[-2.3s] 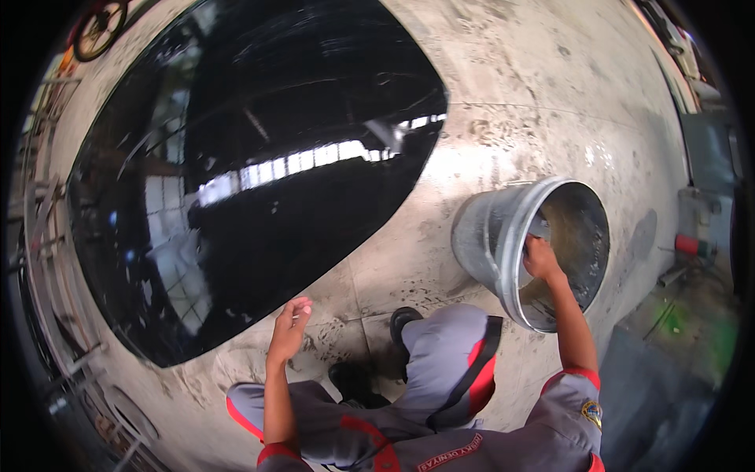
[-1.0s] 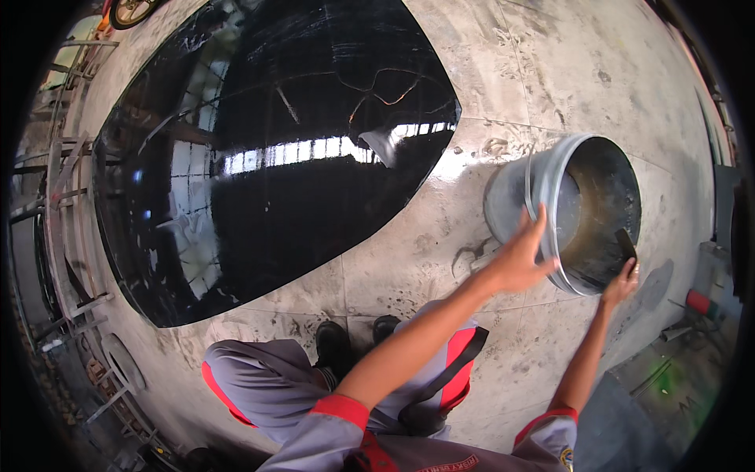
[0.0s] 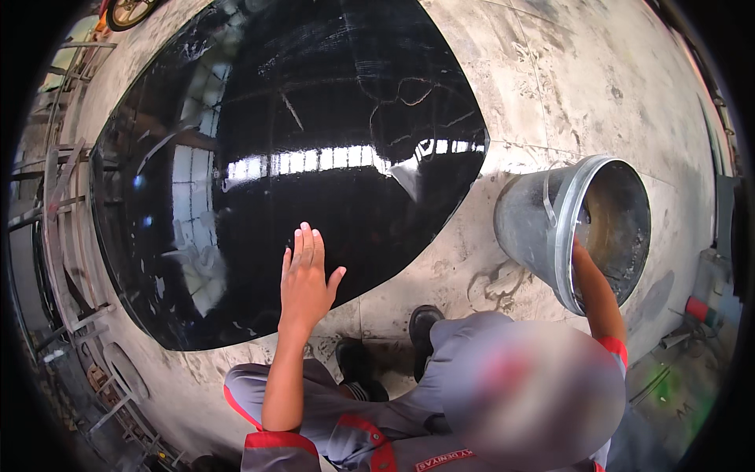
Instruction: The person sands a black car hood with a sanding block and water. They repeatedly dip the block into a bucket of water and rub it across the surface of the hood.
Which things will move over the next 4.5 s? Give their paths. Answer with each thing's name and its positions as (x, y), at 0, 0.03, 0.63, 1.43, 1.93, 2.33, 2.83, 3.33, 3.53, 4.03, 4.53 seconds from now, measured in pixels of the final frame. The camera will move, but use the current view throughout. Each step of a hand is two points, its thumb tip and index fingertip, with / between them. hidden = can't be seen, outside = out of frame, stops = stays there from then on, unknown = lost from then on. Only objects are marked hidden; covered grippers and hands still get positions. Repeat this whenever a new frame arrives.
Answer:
grey sanding block: hidden hidden (584, 161) (464, 130) (472, 123) (473, 118) (463, 138) (447, 187) (477, 116) (455, 101) (433, 140)
left hand: (339, 268)/(313, 230) (338, 268)/(312, 231) (322, 287)/(313, 267) (268, 314)/(280, 307) (267, 317)/(280, 310) (265, 315)/(277, 306) (265, 316)/(278, 311) stops
right hand: (549, 233)/(548, 220) (547, 232)/(545, 223) (584, 156)/(597, 135) (447, 151)/(463, 120) (450, 152)/(473, 126) (453, 135)/(474, 112) (440, 160)/(461, 133) (427, 199)/(447, 167) (448, 141)/(469, 115) (434, 129)/(452, 101) (414, 162)/(432, 128)

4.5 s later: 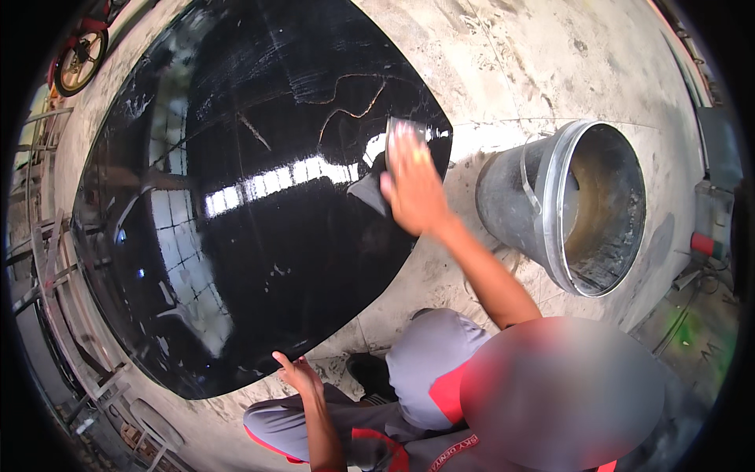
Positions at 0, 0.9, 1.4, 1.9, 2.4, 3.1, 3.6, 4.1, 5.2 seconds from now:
grey sanding block: (403, 138) (418, 202) (412, 213) (437, 147) (421, 79) (379, 165) (370, 101) (331, 89) (372, 178)
right hand: (388, 167)/(400, 126) (398, 224)/(413, 183) (396, 235)/(409, 194) (416, 181)/(435, 145) (396, 117)/(409, 81) (368, 189)/(368, 145) (351, 149)/(354, 106) (323, 131)/(321, 90) (360, 199)/(357, 156)

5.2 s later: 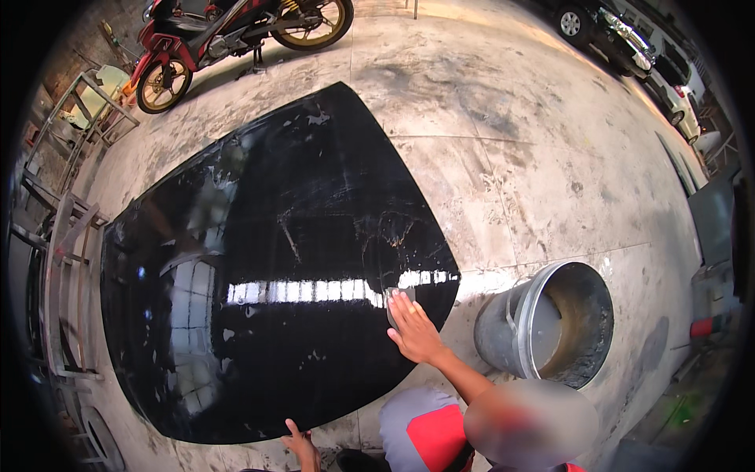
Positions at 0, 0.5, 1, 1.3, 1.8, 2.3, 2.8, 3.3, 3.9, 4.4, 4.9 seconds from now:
grey sanding block: (399, 304) (413, 282) (413, 265) (416, 270) (433, 274) (434, 306) (418, 299) (400, 281) (399, 279) (398, 320) (405, 352)
right hand: (387, 318)/(391, 287) (401, 308)/(406, 278) (398, 286)/(406, 258) (399, 297)/(409, 268) (415, 297)/(427, 269) (420, 317)/(433, 289) (401, 316)/(410, 287) (389, 309)/(393, 278) (389, 314)/(392, 283) (384, 346)/(388, 315) (395, 365)/(403, 336)

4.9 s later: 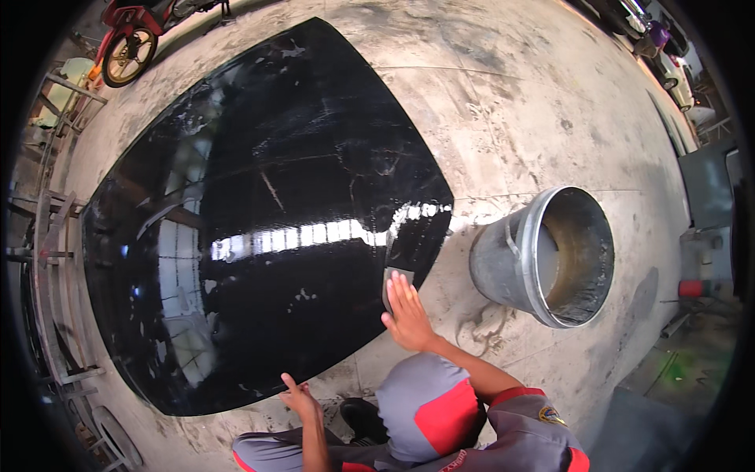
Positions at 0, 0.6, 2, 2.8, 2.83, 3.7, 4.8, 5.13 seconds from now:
grey sanding block: (398, 286) (451, 197) (414, 196) (387, 191) (385, 210) (363, 211) (393, 146) (422, 153)
right hand: (387, 300)/(394, 268) (429, 219)/(447, 195) (397, 222)/(411, 192) (378, 218)/(381, 186) (377, 242)/(378, 207) (357, 239)/(357, 203) (374, 173)/(381, 144) (406, 179)/(413, 152)

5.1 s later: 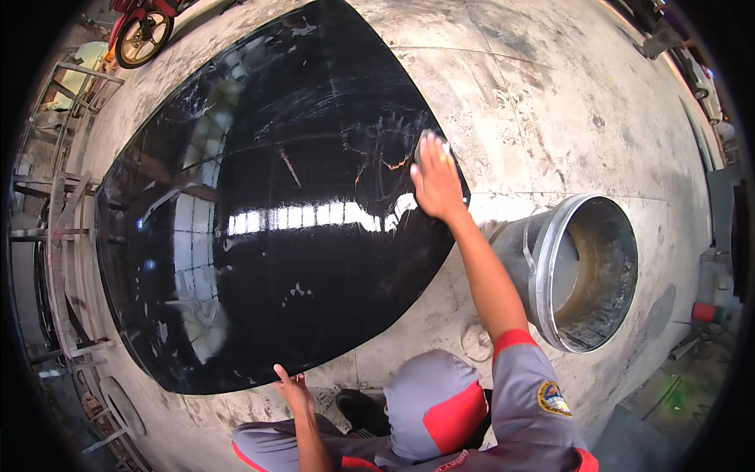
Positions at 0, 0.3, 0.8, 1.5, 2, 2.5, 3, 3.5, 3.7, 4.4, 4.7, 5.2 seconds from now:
grey sanding block: (431, 146) (420, 221) (445, 210) (414, 270) (396, 262) (428, 255) (405, 293) (426, 258) (390, 305) (411, 282) (400, 229) (588, 212)
right hand: (412, 174)/(420, 145) (407, 230)/(414, 197) (430, 232)/(442, 202) (400, 285)/(411, 252) (383, 295)/(385, 260) (397, 288)/(412, 255) (385, 322)/(394, 290) (413, 288)/(418, 257) (377, 339)/(377, 305) (396, 314)/(399, 281) (390, 262)/(391, 228) (587, 234)/(586, 212)

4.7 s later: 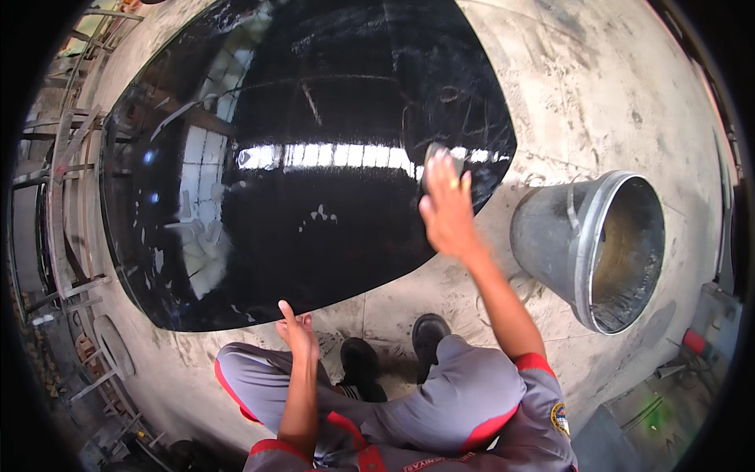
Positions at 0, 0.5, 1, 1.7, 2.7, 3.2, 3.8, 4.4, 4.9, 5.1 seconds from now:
grey sanding block: (441, 164) (629, 193) (559, 144) (415, 86) (376, 149) (405, 176) (458, 104) (409, 252) (379, 124) (363, 136)
left hand: (278, 301)/(291, 311) (276, 302)/(288, 312) (282, 295)/(290, 309) (220, 315)/(235, 307) (203, 324)/(221, 331) (201, 327)/(218, 334) (206, 314)/(224, 322) (199, 322)/(218, 325) stops
right hand: (425, 198)/(431, 161) (627, 213)/(627, 192) (562, 229)/(558, 225) (422, 114)/(415, 82) (354, 188)/(365, 144) (386, 200)/(401, 160) (430, 121)/(454, 96) (381, 258)/(416, 241) (349, 162)/(367, 122) (339, 176)/(352, 135)

